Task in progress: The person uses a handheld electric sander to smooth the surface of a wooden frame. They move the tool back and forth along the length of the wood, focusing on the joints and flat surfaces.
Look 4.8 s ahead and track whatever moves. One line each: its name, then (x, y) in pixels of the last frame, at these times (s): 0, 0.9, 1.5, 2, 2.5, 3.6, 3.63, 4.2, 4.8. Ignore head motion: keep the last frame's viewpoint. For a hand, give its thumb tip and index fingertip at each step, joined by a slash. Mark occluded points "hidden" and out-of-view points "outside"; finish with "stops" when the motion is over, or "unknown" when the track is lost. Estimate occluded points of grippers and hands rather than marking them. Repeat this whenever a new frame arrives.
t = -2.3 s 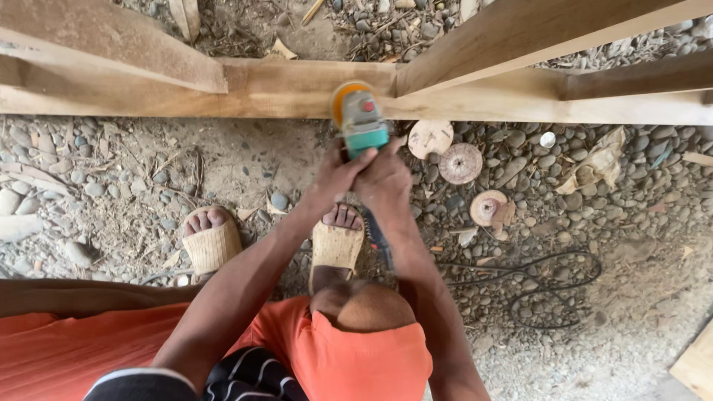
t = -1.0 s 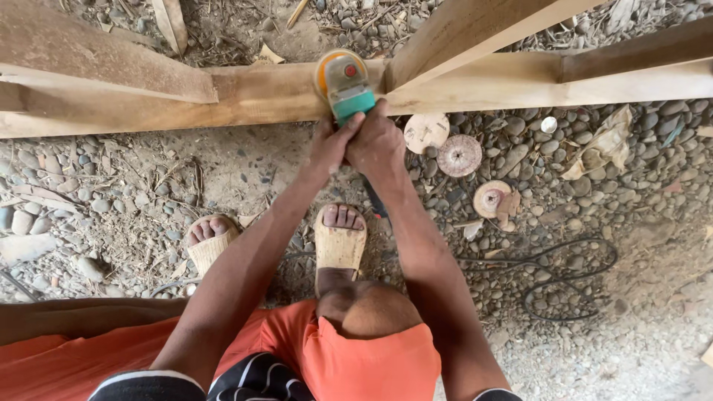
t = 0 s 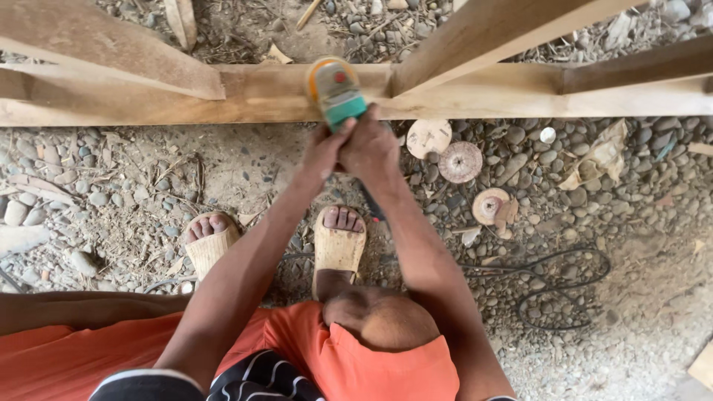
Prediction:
teal and grey electric sander with orange disc: (343, 105) (316, 115) (259, 94) (247, 119) (265, 137) (249, 117) (249, 118) (248, 117) (257, 113)
left hand: (349, 122)/(347, 123) (323, 127)/(328, 124) (264, 108)/(278, 113) (254, 131)/(266, 131) (273, 149)/(284, 146) (255, 130)/(269, 130) (255, 130)/(269, 130) (253, 130)/(267, 129) (260, 125)/(272, 126)
right hand: (350, 124)/(372, 115) (304, 134)/(334, 123) (251, 114)/(283, 106) (247, 139)/(272, 128) (260, 161)/(291, 142) (245, 137)/(273, 125) (246, 139)/(274, 127) (247, 142)/(275, 130) (256, 131)/(281, 123)

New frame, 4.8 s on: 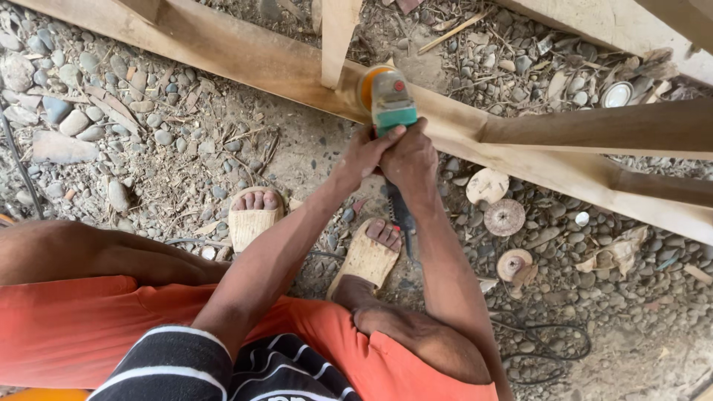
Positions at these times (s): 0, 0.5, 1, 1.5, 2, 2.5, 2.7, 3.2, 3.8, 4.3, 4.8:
teal and grey electric sander with orange disc: (394, 114) (377, 109) (393, 126) (392, 123) (392, 114) (394, 108) (385, 103) (386, 100) (387, 106) (398, 106) (398, 105)
left hand: (400, 127)/(394, 128) (380, 125)/(381, 125) (397, 144)/(392, 143) (396, 139)/(388, 141) (397, 130)/(388, 133) (400, 125)/(395, 128) (389, 121)/(388, 120) (390, 114)/(387, 114) (392, 118)/(387, 118) (404, 117)/(400, 117) (405, 117)/(404, 118)
right hand: (389, 130)/(411, 130) (369, 127)/(395, 127) (384, 135)/(410, 134) (380, 137)/(409, 134) (380, 131)/(411, 126) (385, 121)/(411, 121) (376, 122)/(403, 121) (374, 125)/(402, 121) (377, 123)/(405, 119) (394, 124)/(414, 122) (396, 121)/(418, 118)

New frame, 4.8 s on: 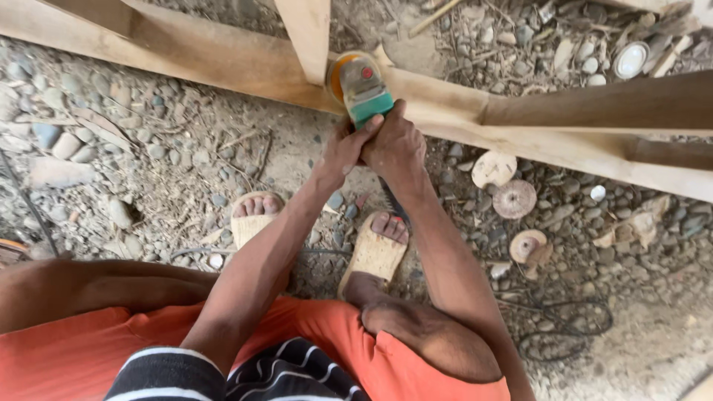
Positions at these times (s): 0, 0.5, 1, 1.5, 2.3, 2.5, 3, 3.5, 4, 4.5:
teal and grey electric sander with orange disc: (369, 104) (454, 112) (412, 110) (472, 121) (441, 121) (475, 127) (476, 128) (475, 126) (418, 125) (454, 136)
left hand: (377, 115)/(379, 115) (460, 134)/(446, 135) (413, 130)/(412, 126) (479, 141)/(465, 136) (446, 142)/(440, 133) (478, 144)/(469, 136) (482, 144)/(467, 135) (476, 141)/(465, 133) (423, 145)/(418, 133) (458, 154)/(448, 139)
right hand: (368, 121)/(392, 114) (430, 132)/(471, 125) (404, 129)/(430, 126) (455, 139)/(476, 139) (435, 141)/(457, 137) (464, 145)/(491, 146) (465, 144)/(485, 147) (466, 140)/(487, 144) (418, 154)/(439, 147) (438, 152)/(467, 147)

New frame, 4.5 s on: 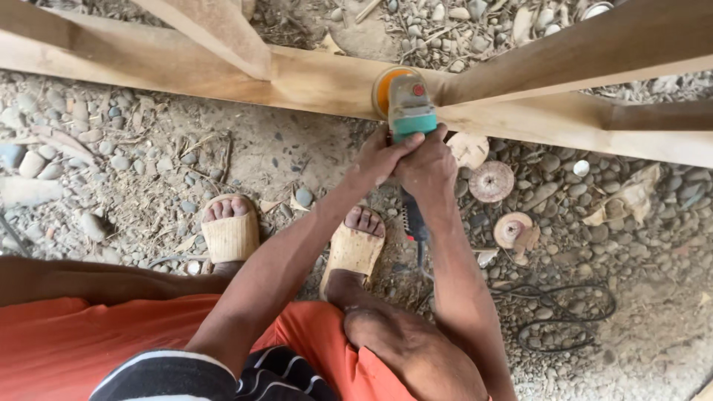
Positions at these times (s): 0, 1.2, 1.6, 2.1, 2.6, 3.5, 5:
teal and grey electric sander with orange disc: (413, 120) (349, 119) (432, 141) (310, 120) (396, 141) (476, 170) (346, 134)
left hand: (417, 137)/(410, 125) (361, 136)/(359, 124) (440, 158)/(432, 135) (321, 139)/(323, 128) (402, 157)/(399, 141) (487, 191)/(476, 176) (358, 150)/(359, 136)
right hand: (399, 139)/(429, 131) (355, 144)/(386, 114) (426, 156)/(450, 155) (307, 155)/(336, 136) (390, 159)/(409, 141) (468, 187)/(492, 181) (336, 168)/(370, 125)

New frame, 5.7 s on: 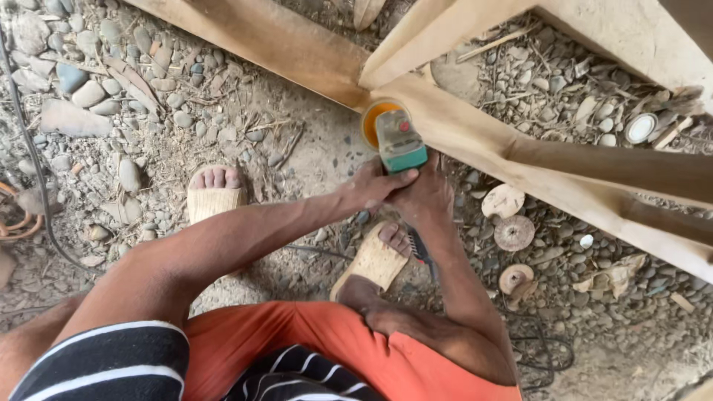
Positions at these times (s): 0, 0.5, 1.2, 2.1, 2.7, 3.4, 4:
teal and grey electric sander with orange disc: (403, 155) (392, 152) (389, 131) (343, 133) (369, 92) (362, 71) (324, 76)
left hand: (412, 176)/(409, 163) (403, 174)/(398, 166) (393, 160)/(391, 151) (346, 145)/(360, 135) (373, 110)/(378, 109) (365, 88)/(370, 91) (324, 94)/(336, 93)
right hand: (380, 188)/(428, 149) (369, 187)/(413, 147) (364, 162)/(419, 130) (323, 144)/(355, 129) (342, 98)/(385, 100) (338, 79)/(372, 84) (303, 98)/(347, 90)

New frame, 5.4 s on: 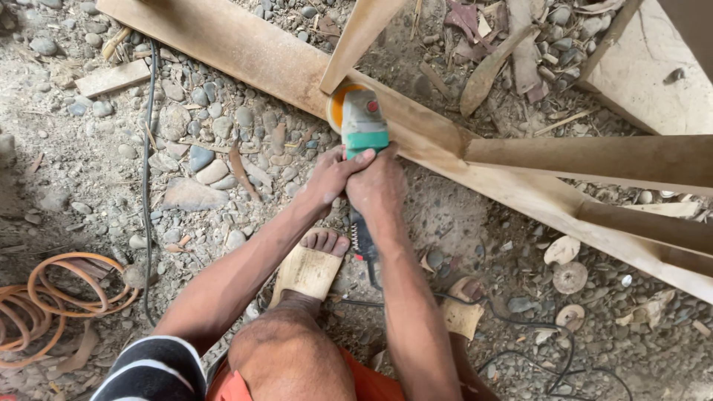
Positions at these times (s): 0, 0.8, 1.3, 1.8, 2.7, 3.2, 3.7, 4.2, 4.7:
teal and grey electric sander with orange disc: (365, 136) (387, 124) (387, 117) (390, 119) (418, 122) (464, 131) (450, 143) (447, 146) (480, 175)
left hand: (369, 156)/(371, 159) (393, 142)/(391, 142) (391, 133)/(392, 138) (396, 135)/(398, 141) (423, 135)/(420, 141) (467, 143)/(452, 156) (450, 154)/(434, 159) (456, 163)/(446, 160) (484, 193)/(470, 188)
right hand: (347, 152)/(384, 150) (373, 147)/(402, 139) (372, 136)/(406, 131) (377, 136)/(406, 134) (402, 134)/(430, 142) (447, 138)/(464, 154) (438, 150)/(459, 157) (429, 166)/(456, 164) (464, 189)/(489, 190)

